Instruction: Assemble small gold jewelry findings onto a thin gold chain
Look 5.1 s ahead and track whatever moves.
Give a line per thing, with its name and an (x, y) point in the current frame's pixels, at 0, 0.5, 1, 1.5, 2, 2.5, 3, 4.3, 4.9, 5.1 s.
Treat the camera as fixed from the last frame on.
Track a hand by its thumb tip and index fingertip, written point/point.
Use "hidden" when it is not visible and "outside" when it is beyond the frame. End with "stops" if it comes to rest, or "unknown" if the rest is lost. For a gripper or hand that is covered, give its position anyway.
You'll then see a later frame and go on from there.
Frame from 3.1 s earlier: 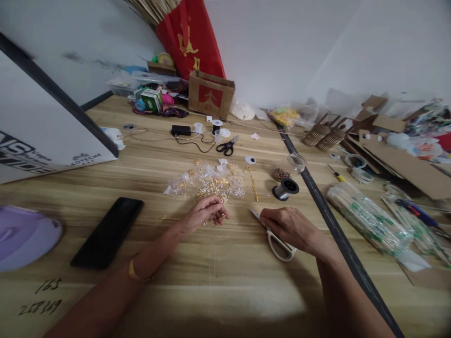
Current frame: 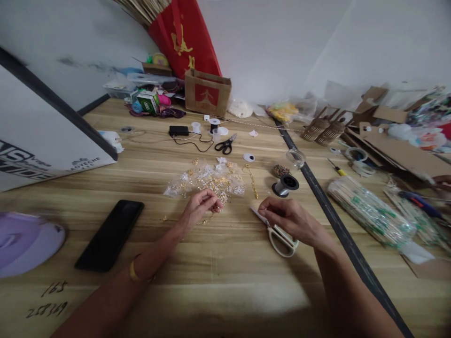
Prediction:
thin strand with gold beads: (214, 216) (222, 219) (224, 221) (228, 226) (227, 224) (227, 222) (225, 220) (204, 220) stops
left hand: (219, 198)/(217, 202) (227, 210)/(224, 214) (228, 211)/(225, 214) (231, 221)/(229, 225) (226, 217)/(227, 221) (226, 216)/(226, 220) (226, 216)/(226, 220) (190, 195)/(192, 199) (181, 194)/(181, 198) (181, 194)/(181, 197)
right hand: (262, 213)/(262, 217) (286, 203)/(288, 207) (279, 211)/(280, 216) (249, 219)/(245, 217) (231, 219)/(230, 215) (229, 220)/(231, 221) stops

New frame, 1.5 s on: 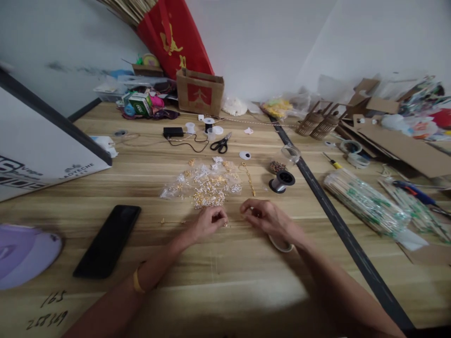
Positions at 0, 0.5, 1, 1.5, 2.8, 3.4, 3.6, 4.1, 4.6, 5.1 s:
thin strand with gold beads: (226, 225) (224, 223) (224, 221) (223, 220) (202, 221) (202, 221) (202, 220) (202, 220) (202, 221) (223, 218)
small gold bead: hidden hidden hidden hidden hidden hidden hidden (180, 191) (193, 195) (222, 206)
left hand: (228, 220)/(226, 225) (224, 216)/(225, 220) (223, 216)/(224, 219) (224, 215)/(224, 220) (187, 196)/(189, 200) (177, 196)/(178, 200) (177, 196)/(178, 198) (176, 197)/(179, 203) (192, 196)/(192, 199) (223, 208)/(221, 210)
right hand: (246, 217)/(242, 215) (228, 218)/(227, 214) (226, 219)/(228, 220) (225, 218)/(227, 220) (227, 218)/(228, 224) (227, 219)/(228, 224) (227, 218)/(228, 223) (227, 218)/(227, 223) (227, 218)/(228, 223) (231, 216)/(232, 221)

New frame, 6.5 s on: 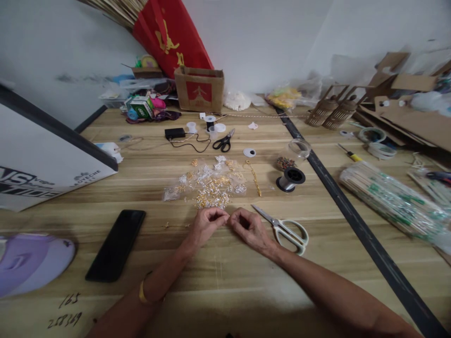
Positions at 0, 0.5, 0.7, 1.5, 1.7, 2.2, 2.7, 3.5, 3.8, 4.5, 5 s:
right hand: (231, 221)/(234, 226) (231, 222)/(233, 226) (231, 222)/(233, 226) (231, 222)/(233, 227) (231, 221)/(233, 226) (231, 221)/(233, 226) (231, 220)/(234, 225) (231, 220)/(234, 225) (230, 221)/(233, 226) (237, 216)/(235, 215) (231, 221)/(233, 224)

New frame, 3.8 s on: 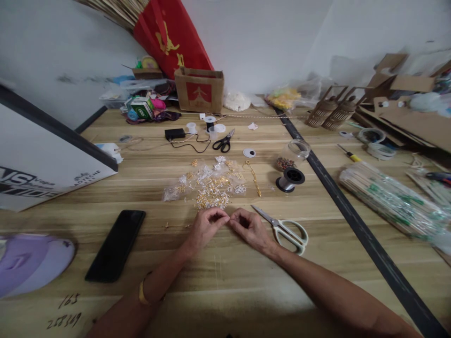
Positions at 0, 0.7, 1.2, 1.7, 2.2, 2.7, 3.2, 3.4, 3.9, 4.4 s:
thin strand with gold beads: (228, 224) (230, 222) (228, 225) (209, 226) (207, 224) (204, 226) stops
left hand: (228, 219)/(228, 221) (228, 216)/(228, 219) (228, 218)/(227, 222) (196, 194)/(198, 196) (194, 200)/(197, 201) (194, 205)/(196, 209) (190, 202)/(194, 203) (191, 205)/(194, 207) (190, 201)/(193, 203) (194, 203)/(195, 207)
right hand: (229, 221)/(232, 226) (236, 216)/(234, 215) (231, 221)/(233, 224) stops

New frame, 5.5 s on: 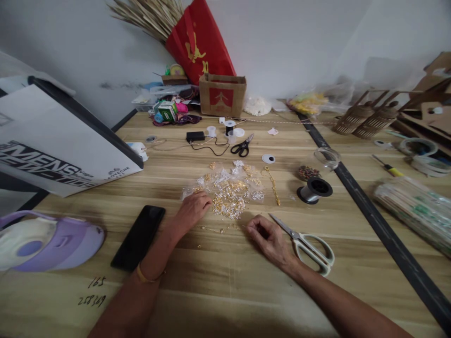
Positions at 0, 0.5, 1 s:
right hand: (249, 228)/(250, 234) (255, 220)/(257, 223) (259, 217)/(260, 222)

